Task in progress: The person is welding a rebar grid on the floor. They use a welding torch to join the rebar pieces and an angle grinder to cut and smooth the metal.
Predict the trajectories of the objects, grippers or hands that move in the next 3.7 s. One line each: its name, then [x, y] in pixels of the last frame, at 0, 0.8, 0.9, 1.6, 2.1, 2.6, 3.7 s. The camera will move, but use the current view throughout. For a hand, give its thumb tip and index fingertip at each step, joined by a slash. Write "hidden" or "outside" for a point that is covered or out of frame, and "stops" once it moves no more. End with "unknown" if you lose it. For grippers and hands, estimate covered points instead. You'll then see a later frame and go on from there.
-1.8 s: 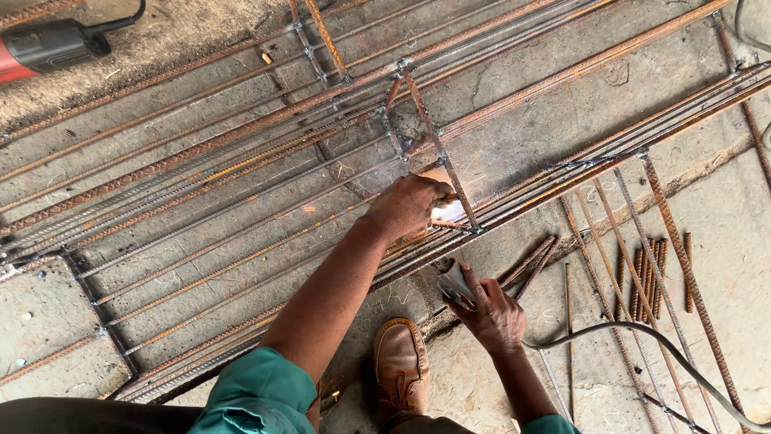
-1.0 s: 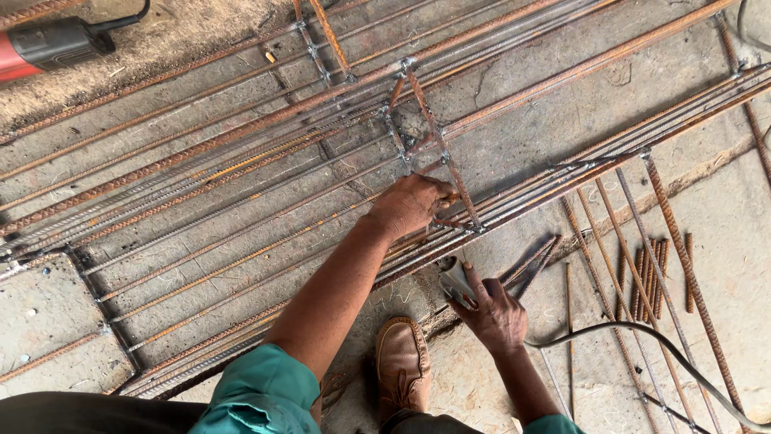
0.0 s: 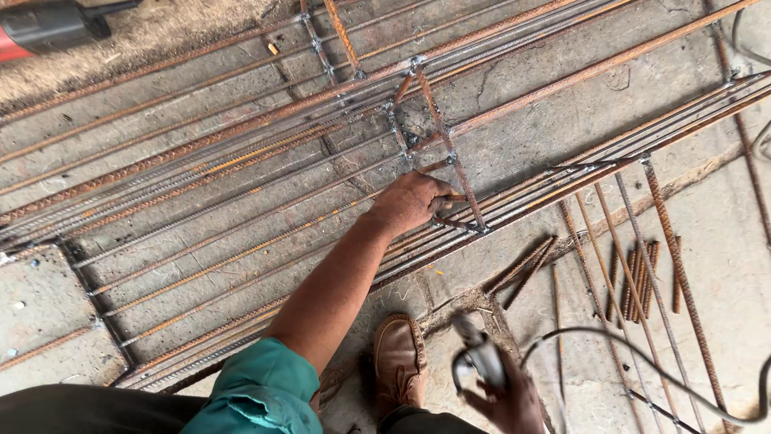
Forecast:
welding electrode holder: [484, 356] [461, 323] [462, 317] [474, 300] stops
left hand: [445, 205]/[452, 195] [447, 207]/[433, 197] [444, 205]/[433, 197] [414, 187]/[389, 172] [309, 114]/[303, 148] [204, 99]/[210, 105] [248, 99]/[226, 112]
right hand: [466, 385]/[489, 339] [453, 356]/[487, 309] [458, 351]/[489, 303] [469, 334]/[497, 285] stops

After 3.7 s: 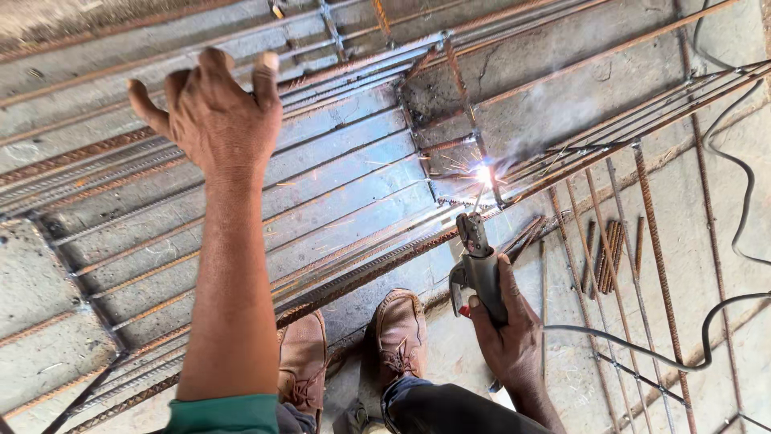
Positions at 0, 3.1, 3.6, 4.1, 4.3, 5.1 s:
welding electrode holder: [483, 270] [415, 179] [421, 162] [433, 188] [434, 182] [518, 160]
right hand: [476, 300]/[505, 255] [437, 228]/[405, 163] [438, 217]/[421, 156] [436, 223]/[421, 180] [439, 221]/[418, 170] [519, 258]/[514, 138]

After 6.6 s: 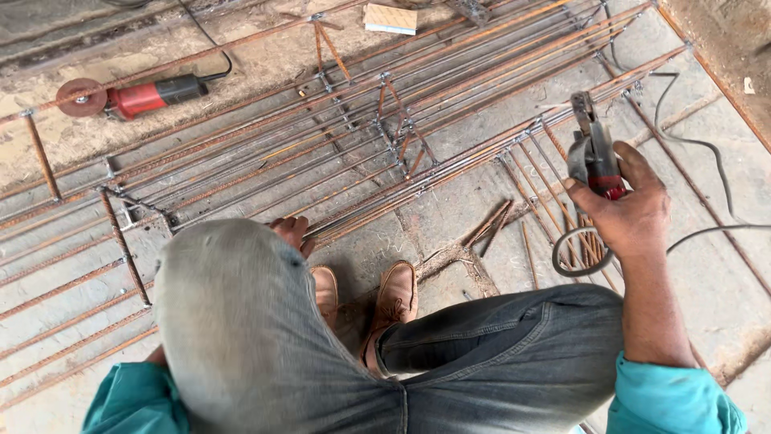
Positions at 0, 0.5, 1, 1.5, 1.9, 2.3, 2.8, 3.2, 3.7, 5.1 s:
welding electrode holder: [596, 151] [600, 154] [578, 136] [644, 101] [663, 151] [670, 173] [656, 154] [617, 102] [595, 107] [498, 243]
short rusty rebar piece: [487, 223] [487, 223] [487, 223] [487, 223] [487, 223] [491, 228] [510, 208] [371, 78] [382, 116] [360, 83]
left hand: [319, 239]/[310, 228] [291, 216]/[297, 213] [278, 200]/[287, 194] [487, 192]/[480, 186] [470, 253]/[467, 247] [482, 244]/[478, 240] [517, 228]/[518, 221] [387, 93]/[387, 84] [385, 122]/[389, 116] [366, 94]/[361, 89]
right hand: [571, 187]/[618, 146] [565, 192]/[613, 152] [555, 173]/[601, 135] [588, 144]/[654, 113] [618, 199]/[683, 169] [630, 215]/[687, 189] [623, 191]/[681, 171] [593, 148]/[645, 118] [583, 152]/[640, 117] [522, 255]/[534, 232]

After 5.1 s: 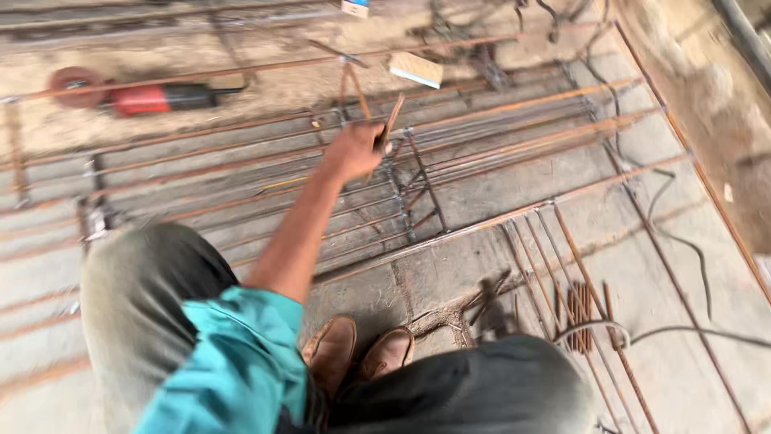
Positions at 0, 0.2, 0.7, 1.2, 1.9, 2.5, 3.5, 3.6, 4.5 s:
welding electrode holder: [494, 319] [482, 322] [454, 329] [462, 324] hidden hidden hidden hidden hidden
red and black angle grinder: [142, 99] [142, 99] [142, 99] [142, 99] [142, 99] [171, 105] [39, 154] [29, 171] [48, 152]
short rusty rebar piece: [384, 135] [315, 107] [33, 198] [64, 272] outside outside outside outside outside
left hand: [389, 147]/[384, 140] [320, 127]/[314, 116] [68, 196]/[46, 192] [95, 276]/[83, 278] [28, 293]/[25, 299] [25, 319]/[32, 325] [55, 296]/[53, 309] [53, 300]/[50, 310] [180, 265]/[167, 209]
right hand: [515, 334]/[528, 311] [488, 342]/[503, 320] [459, 347]/[473, 327] [483, 250]/[483, 240] [142, 85]/[149, 82] [200, 120]/[188, 102] [102, 181]/[133, 171] [91, 191]/[119, 183] [79, 196]/[83, 143]

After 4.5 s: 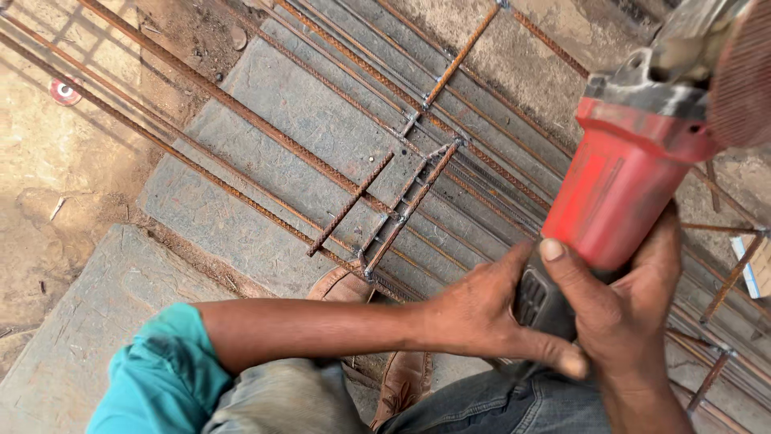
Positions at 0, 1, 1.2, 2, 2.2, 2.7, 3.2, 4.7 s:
red and black angle grinder: [608, 205] [544, 164] [515, 169] [456, 157] [455, 147] [456, 153] [467, 160] [455, 159]
short rusty rebar piece: [351, 204] [340, 208] [338, 195] [313, 173] stops
left hand: [559, 383]/[544, 260] [370, 200]/[342, 170] [346, 184]/[336, 171] [319, 177]/[315, 169] stops
right hand: [558, 241]/[604, 188] [514, 186]/[521, 148] [490, 188]/[498, 153] [441, 185]/[448, 147] [438, 177]/[449, 153] [436, 182]/[445, 150] [447, 186]/[453, 159] [444, 187]/[453, 165]

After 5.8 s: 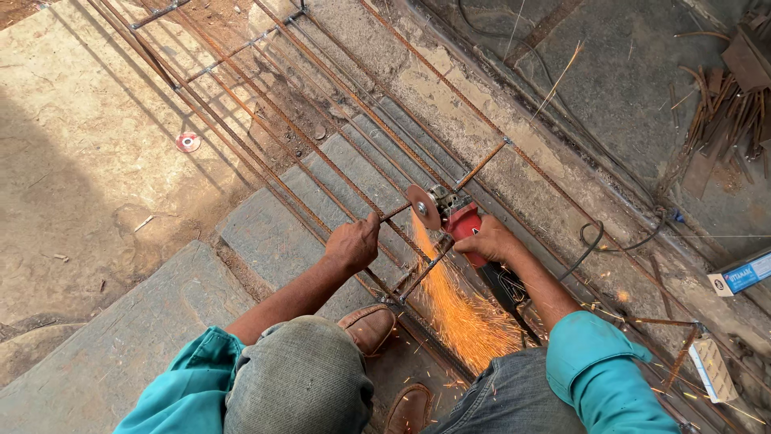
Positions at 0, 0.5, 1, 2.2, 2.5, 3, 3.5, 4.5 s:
red and black angle grinder: [470, 234] [470, 234] [532, 189] [592, 217] [709, 96] [544, 180] [528, 196] [592, 183]
short rusty rebar piece: [381, 219] [382, 220] [503, 238] [456, 222] [380, 172] [370, 181] [362, 186] [444, 151]
left hand: [370, 233]/[366, 229] [371, 231]/[368, 228] [489, 279]/[486, 237] [464, 232]/[462, 228] [384, 178]/[380, 190] [372, 187]/[371, 200] [365, 189]/[362, 203] [443, 168]/[442, 170]
right hand: [460, 251]/[469, 240] [464, 254]/[475, 244] [526, 178]/[521, 183] [583, 207]/[581, 200] [703, 119]/[704, 92] [542, 201]/[547, 179] [529, 216]/[536, 194] [671, 236]/[694, 206]

